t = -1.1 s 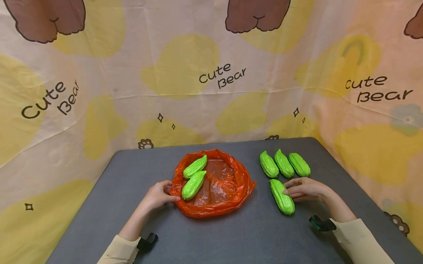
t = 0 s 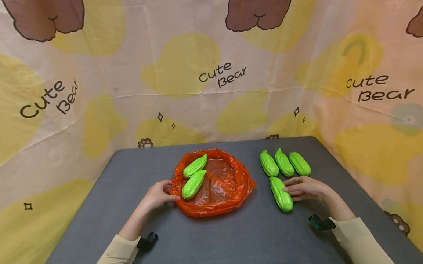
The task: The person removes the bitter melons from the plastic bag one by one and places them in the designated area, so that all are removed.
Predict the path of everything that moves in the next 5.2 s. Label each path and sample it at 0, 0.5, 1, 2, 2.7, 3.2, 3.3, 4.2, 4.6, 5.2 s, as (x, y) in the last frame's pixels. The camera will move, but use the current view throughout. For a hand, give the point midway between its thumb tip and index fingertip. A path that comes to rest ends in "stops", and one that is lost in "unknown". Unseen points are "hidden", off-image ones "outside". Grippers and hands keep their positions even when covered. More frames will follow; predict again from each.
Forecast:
right hand: (282, 187) (283, 187) (286, 183) (287, 171) (268, 164) (256, 161) (253, 160) (226, 158) (218, 158) (206, 160)

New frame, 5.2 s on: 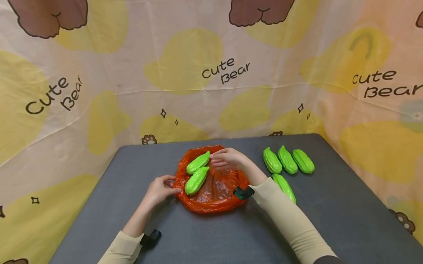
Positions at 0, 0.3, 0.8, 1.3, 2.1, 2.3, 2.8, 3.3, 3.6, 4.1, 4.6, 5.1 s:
right hand: (208, 157) (204, 158) (203, 162) (205, 168) (199, 176) (198, 177) (196, 178) (196, 178) (197, 177) (198, 176) stops

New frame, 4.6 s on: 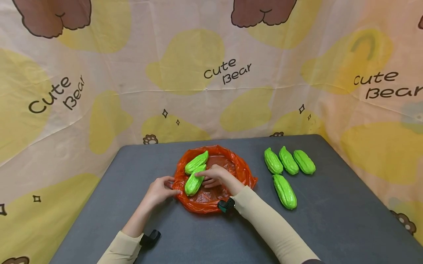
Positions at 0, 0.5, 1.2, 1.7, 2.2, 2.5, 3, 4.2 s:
green bitter melon: (195, 181) (195, 182) (199, 178) (202, 175) (206, 173) (210, 171) (219, 168) (243, 165)
right hand: (198, 175) (200, 174) (201, 173) (203, 169) (207, 166) (211, 163) (221, 161) (245, 157)

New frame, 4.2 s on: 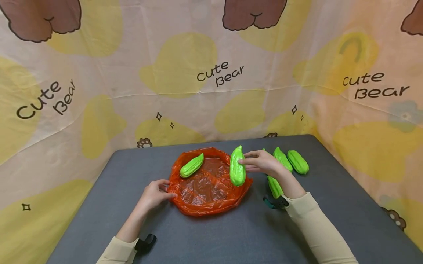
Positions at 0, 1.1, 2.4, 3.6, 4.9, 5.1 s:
green bitter melon: (237, 166) (261, 166) (290, 171) (299, 189) (296, 190) (296, 190)
right hand: (240, 159) (262, 159) (291, 163) (300, 180) (294, 183) (294, 183)

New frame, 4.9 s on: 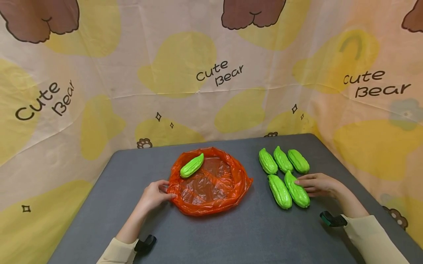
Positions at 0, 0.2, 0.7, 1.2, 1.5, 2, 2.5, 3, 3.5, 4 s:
right hand: (295, 182) (295, 182) (297, 182) (303, 177) (304, 173) (297, 166) (283, 161) (270, 157) (254, 153) (236, 149)

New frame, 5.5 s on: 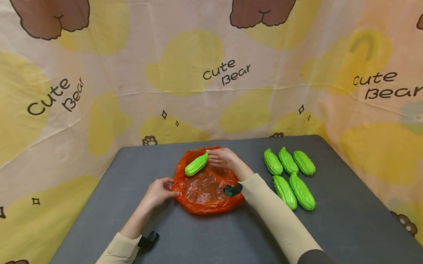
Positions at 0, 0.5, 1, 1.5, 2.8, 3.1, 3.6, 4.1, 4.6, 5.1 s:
green bitter melon: (196, 165) (196, 165) (196, 165) (195, 165) (195, 166) (195, 166) (196, 165) (198, 165) (200, 164) (204, 161)
right hand: (205, 152) (206, 153) (203, 158) (200, 161) (197, 162) (197, 162) (198, 162) (200, 162) (201, 160) (204, 155)

